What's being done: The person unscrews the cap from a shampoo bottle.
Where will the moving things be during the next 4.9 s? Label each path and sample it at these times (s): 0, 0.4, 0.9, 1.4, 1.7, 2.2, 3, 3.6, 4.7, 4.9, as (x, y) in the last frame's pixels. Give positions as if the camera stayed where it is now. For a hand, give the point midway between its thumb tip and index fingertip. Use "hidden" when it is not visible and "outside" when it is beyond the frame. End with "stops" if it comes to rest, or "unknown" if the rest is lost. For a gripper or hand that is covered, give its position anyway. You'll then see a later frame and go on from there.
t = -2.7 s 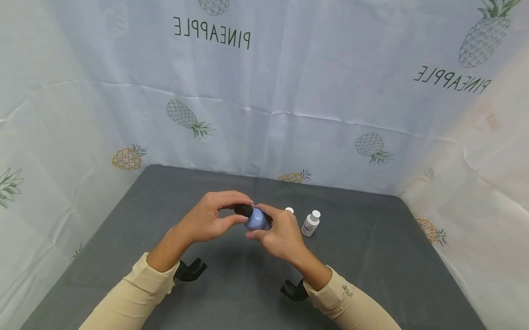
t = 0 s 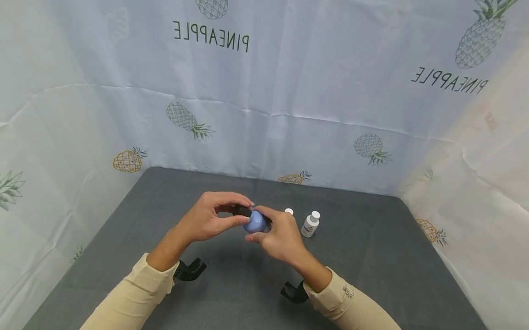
black bottle cap: (243, 212) (242, 213) (242, 212) (242, 211) (241, 212) (242, 211) (239, 210) (236, 206) (228, 202) (227, 202)
left hand: (248, 217) (247, 220) (246, 218) (245, 216) (245, 220) (245, 219) (243, 218) (241, 214) (233, 208) (232, 208)

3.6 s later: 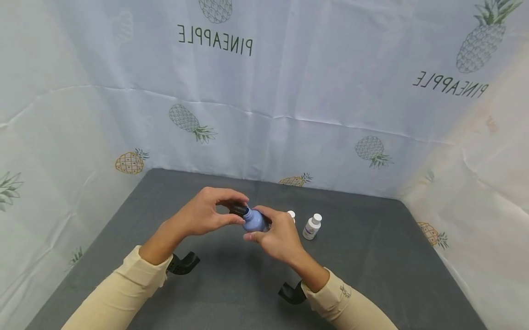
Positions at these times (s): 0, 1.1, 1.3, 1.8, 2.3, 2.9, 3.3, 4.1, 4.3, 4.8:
blue shampoo bottle: (255, 222) (253, 220) (252, 219) (250, 218) (247, 218) stops
black bottle cap: (239, 208) (230, 204) (230, 204) (228, 205) (227, 207) (227, 210) (227, 211) stops
left hand: (244, 216) (236, 210) (235, 210) (234, 211) (232, 212) (231, 213) (230, 215) stops

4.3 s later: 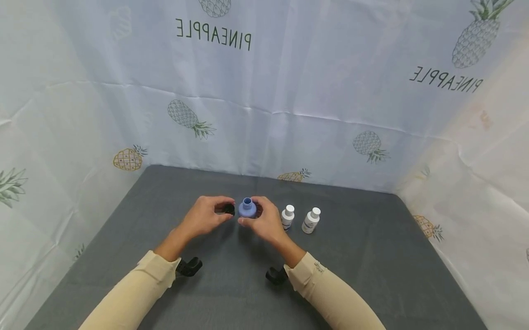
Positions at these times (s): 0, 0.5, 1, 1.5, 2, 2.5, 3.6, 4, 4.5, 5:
left hand: (232, 212) (229, 213) (229, 214) (228, 217) (227, 218) (227, 219) (230, 217) (234, 209) (246, 209) (252, 210)
right hand: (242, 212) (240, 212) (240, 212) (239, 213) (240, 213) (239, 213) (241, 214) (247, 212) (255, 214) (260, 215)

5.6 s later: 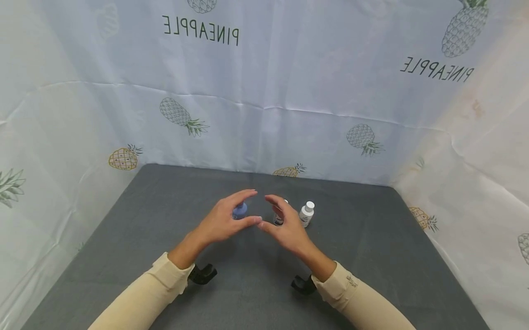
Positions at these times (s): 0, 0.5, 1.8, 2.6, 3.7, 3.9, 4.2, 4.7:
left hand: (257, 207) (267, 208) (281, 205) (283, 205) stops
right hand: (261, 210) (271, 210) (282, 208) (281, 210) (279, 214) (279, 216) (277, 215) (274, 217)

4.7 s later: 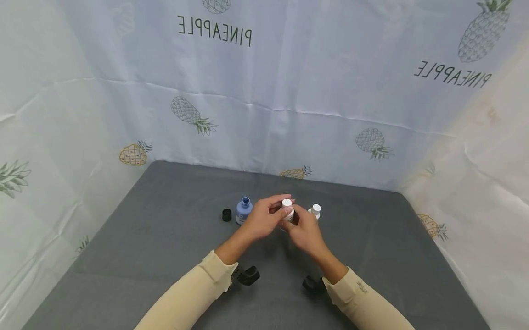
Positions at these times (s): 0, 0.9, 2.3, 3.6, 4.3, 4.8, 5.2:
small white bottle with white cap: (288, 211) (282, 209) (280, 199) (280, 204) stops
left hand: (292, 205) (287, 202) (277, 191) (278, 196) (279, 199) stops
right hand: (280, 218) (276, 217) (275, 207) (275, 212) stops

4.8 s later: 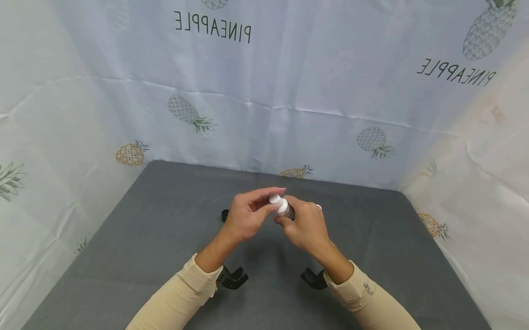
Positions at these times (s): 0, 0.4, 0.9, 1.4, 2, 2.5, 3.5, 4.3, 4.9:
small white bottle with white cap: (281, 206) (281, 209) (283, 209) (281, 211) (282, 214) (280, 213) (281, 216) stops
left hand: (281, 200) (280, 204) (282, 207) (281, 209) (282, 214) (278, 210) (280, 212) (276, 218) (275, 216)
right hand: (276, 213) (277, 216) (278, 218) (278, 218) (278, 221) (276, 222) stops

